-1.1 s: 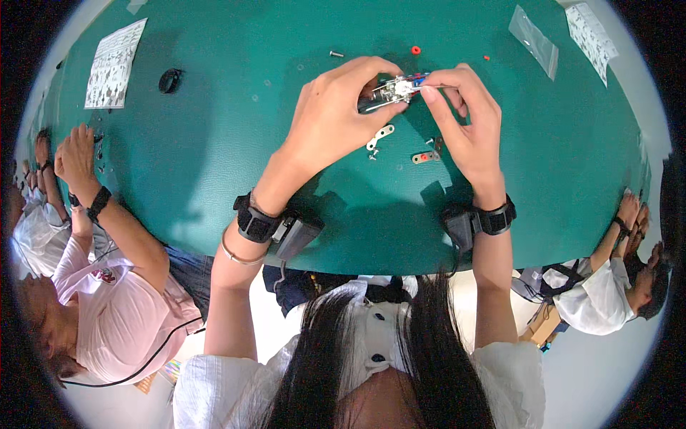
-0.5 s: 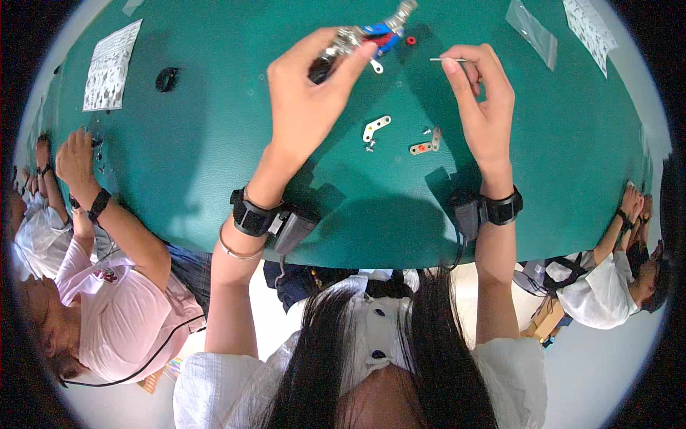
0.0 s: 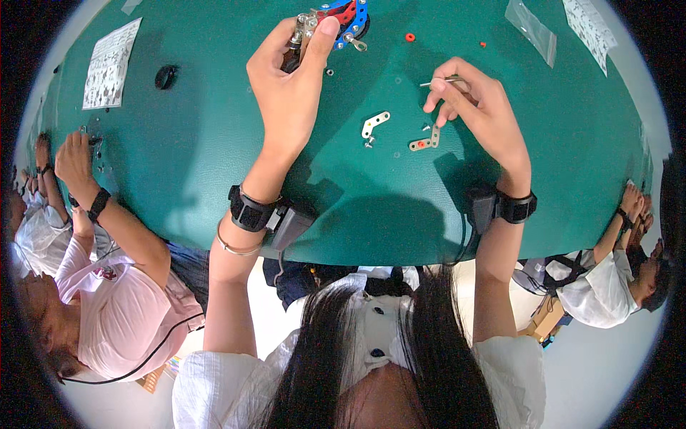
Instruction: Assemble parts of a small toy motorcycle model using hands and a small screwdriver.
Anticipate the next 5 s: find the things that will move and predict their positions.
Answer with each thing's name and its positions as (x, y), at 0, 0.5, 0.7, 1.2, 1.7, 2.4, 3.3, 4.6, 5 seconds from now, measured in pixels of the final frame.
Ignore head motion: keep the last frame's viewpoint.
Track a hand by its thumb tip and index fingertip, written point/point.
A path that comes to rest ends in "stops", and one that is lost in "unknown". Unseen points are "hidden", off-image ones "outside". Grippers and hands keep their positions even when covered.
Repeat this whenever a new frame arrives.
toy motorcycle model: (327, 26) (386, 57) (397, 70) (397, 76) (394, 76) (393, 73) (389, 77) (387, 70) (389, 86)
small metal wrench: (439, 82) (460, 69) (460, 66) (434, 73) (429, 73) (425, 71) (421, 74) (422, 70) (426, 85)
left hand: (330, 22)/(326, 33) (389, 67)/(375, 57) (394, 84)/(384, 60) (390, 92)/(390, 62) (391, 91)/(394, 61) (390, 87)/(395, 58) (386, 88)/(390, 62) (368, 82)/(390, 56) (395, 105)/(396, 78)
right hand: (436, 83)/(434, 87) (443, 79)/(439, 81) (447, 72)/(448, 64) (431, 81)/(435, 69) (427, 80)/(431, 70) (424, 76)/(425, 67) (419, 79)/(420, 68) (422, 76)/(422, 66) (426, 86)/(434, 81)

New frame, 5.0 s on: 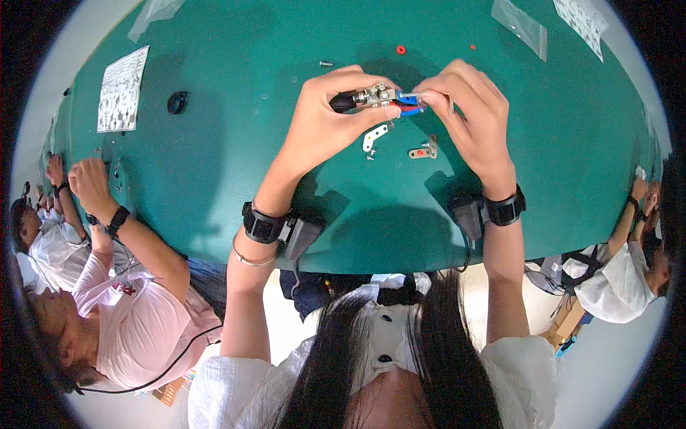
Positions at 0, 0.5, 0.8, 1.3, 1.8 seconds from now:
toy motorcycle model: (386, 100) (389, 95) (378, 85) (385, 86) (383, 90)
small metal wrench: (420, 95) (421, 89) (411, 88) (420, 91) (437, 65)
left hand: (393, 117)/(392, 91) (388, 107)/(391, 80) (366, 103)/(385, 72) (374, 100)/(394, 75) (379, 100)/(379, 79)
right hand: (419, 96)/(427, 90) (426, 78)/(437, 90) (420, 78)/(434, 115) (434, 68)/(458, 122) (423, 74)/(425, 90)

